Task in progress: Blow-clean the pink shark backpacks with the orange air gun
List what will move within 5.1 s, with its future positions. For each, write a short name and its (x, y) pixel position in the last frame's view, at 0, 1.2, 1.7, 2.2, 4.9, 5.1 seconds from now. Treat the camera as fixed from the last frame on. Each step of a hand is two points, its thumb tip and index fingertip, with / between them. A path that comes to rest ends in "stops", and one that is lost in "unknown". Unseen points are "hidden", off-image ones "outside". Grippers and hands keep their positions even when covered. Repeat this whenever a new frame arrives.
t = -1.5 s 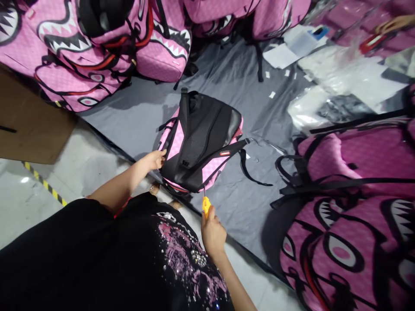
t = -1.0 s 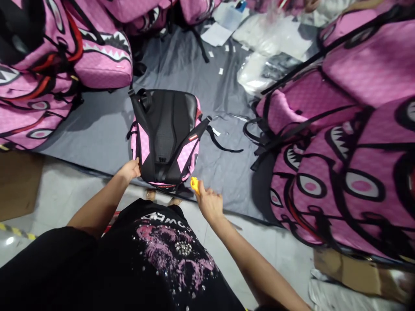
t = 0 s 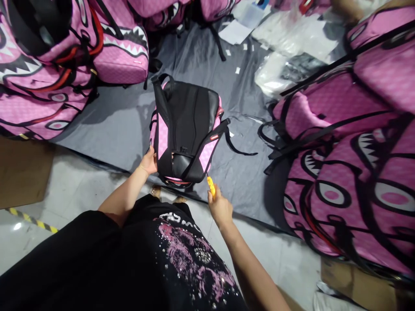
orange air gun: (211, 187) hidden (202, 201) (209, 217) (221, 157) (220, 202)
pink shark backpack: (187, 132) (188, 141) (191, 135) (195, 127) (182, 131) (183, 134)
left hand: (151, 143)/(169, 149) (191, 173)/(198, 158) (188, 174)/(189, 174) (175, 166)/(183, 153) (188, 108)/(177, 123) (191, 110)/(180, 125)

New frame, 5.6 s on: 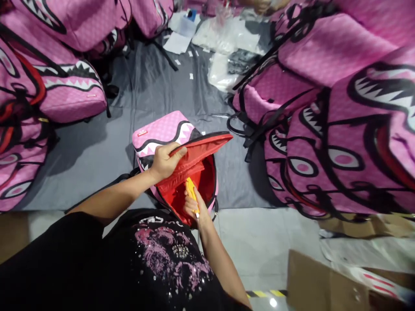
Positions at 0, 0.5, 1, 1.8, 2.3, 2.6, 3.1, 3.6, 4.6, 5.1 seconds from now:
orange air gun: (191, 193) (194, 187) (187, 189) (189, 189) (212, 193) (221, 195) (235, 198) (230, 197) (219, 193) (199, 183)
pink shark backpack: (176, 164) (177, 158) (185, 160) (188, 162) (181, 159) (184, 158) (176, 162) (187, 153) (174, 154) (183, 148)
left hand: (188, 145)/(180, 156) (199, 151)/(190, 156) (190, 132)/(177, 143) (192, 133)/(178, 144) (189, 136)/(178, 147) (204, 158)/(192, 162) (186, 138)/(180, 149) (209, 150)/(196, 154) (202, 138)/(191, 146) (209, 142)/(198, 146)
right hand: (194, 182)/(187, 189) (197, 185)/(188, 191) (189, 183)/(181, 190) (194, 182)/(184, 191) (215, 193)/(204, 196) (194, 159)/(196, 160) (227, 194)/(234, 207) (173, 176)/(179, 180) (221, 184)/(220, 195) (199, 179)/(189, 188)

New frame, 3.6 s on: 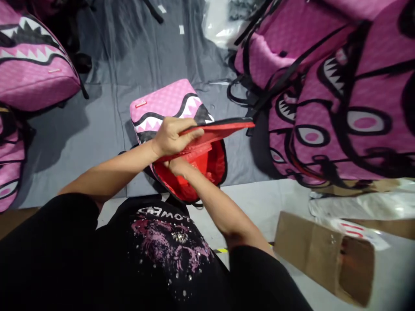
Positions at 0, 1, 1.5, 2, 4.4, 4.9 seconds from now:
orange air gun: (232, 179) (221, 177) (198, 167) (209, 139) (282, 128) (271, 193)
pink shark backpack: (180, 138) (164, 141) (175, 131) (186, 121) (196, 146) (190, 147)
left hand: (205, 131)/(191, 138) (196, 116)/(184, 128) (205, 121)/(193, 127) (212, 177)/(215, 176) (178, 175)/(177, 172) (178, 109)/(172, 116)
right hand: (170, 163)/(176, 166) (223, 166)/(221, 178) (198, 163)/(188, 174) (195, 138)/(207, 143) (271, 135)/(292, 141) (265, 193)/(269, 205)

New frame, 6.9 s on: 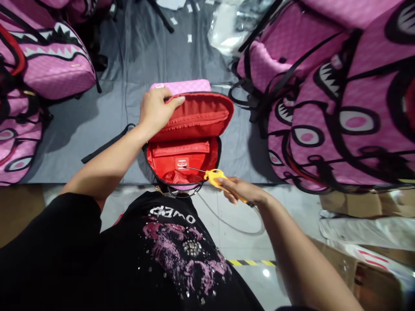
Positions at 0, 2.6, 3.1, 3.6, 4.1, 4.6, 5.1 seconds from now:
orange air gun: (217, 179) hidden hidden (228, 128) (194, 112) (168, 152) (246, 128)
pink shark backpack: hidden (180, 40) (197, 47) (184, 99) (172, 145) stops
left hand: (181, 99)/(172, 108) (166, 66)/(163, 44) (175, 55)/(171, 64) unknown

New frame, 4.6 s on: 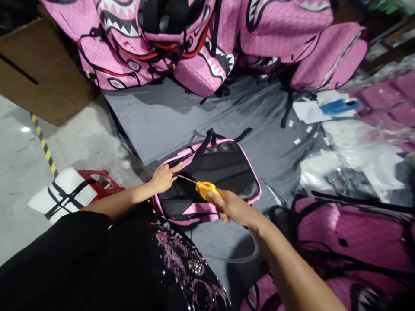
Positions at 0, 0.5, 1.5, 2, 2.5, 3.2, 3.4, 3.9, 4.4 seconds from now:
orange air gun: (207, 191) (280, 254) (196, 262) (182, 231) (182, 231) (179, 248) (152, 265) (155, 243) (171, 242)
pink shark backpack: (206, 181) (206, 183) (211, 185) (210, 184) (212, 185) (208, 181) (207, 184) (208, 185) (265, 206)
left hand: (176, 176)/(178, 168) (191, 219)/(201, 207) (180, 174)/(180, 169) (175, 167)/(177, 170) (181, 168)/(184, 177) (180, 163)/(189, 177) (183, 167)/(191, 181) (165, 213)/(185, 213) (218, 204)/(226, 177)
right hand: (218, 182)/(217, 193) (271, 265)/(266, 273) (195, 268)/(198, 272) (178, 234)/(183, 237) (178, 233)/(184, 235) (173, 253)/(175, 253) (151, 264)/(154, 259) (151, 245)/(151, 245) (165, 244)/(172, 236)

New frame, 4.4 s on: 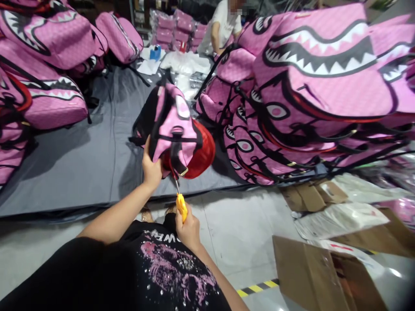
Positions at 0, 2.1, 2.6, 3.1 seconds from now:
orange air gun: (182, 207) hidden (203, 183) (199, 176)
pink shark backpack: (175, 131) (154, 150) (148, 160) (151, 155)
left hand: (164, 157)/(151, 143) (164, 135)/(158, 149) (144, 133)/(145, 146) (165, 131)/(163, 139)

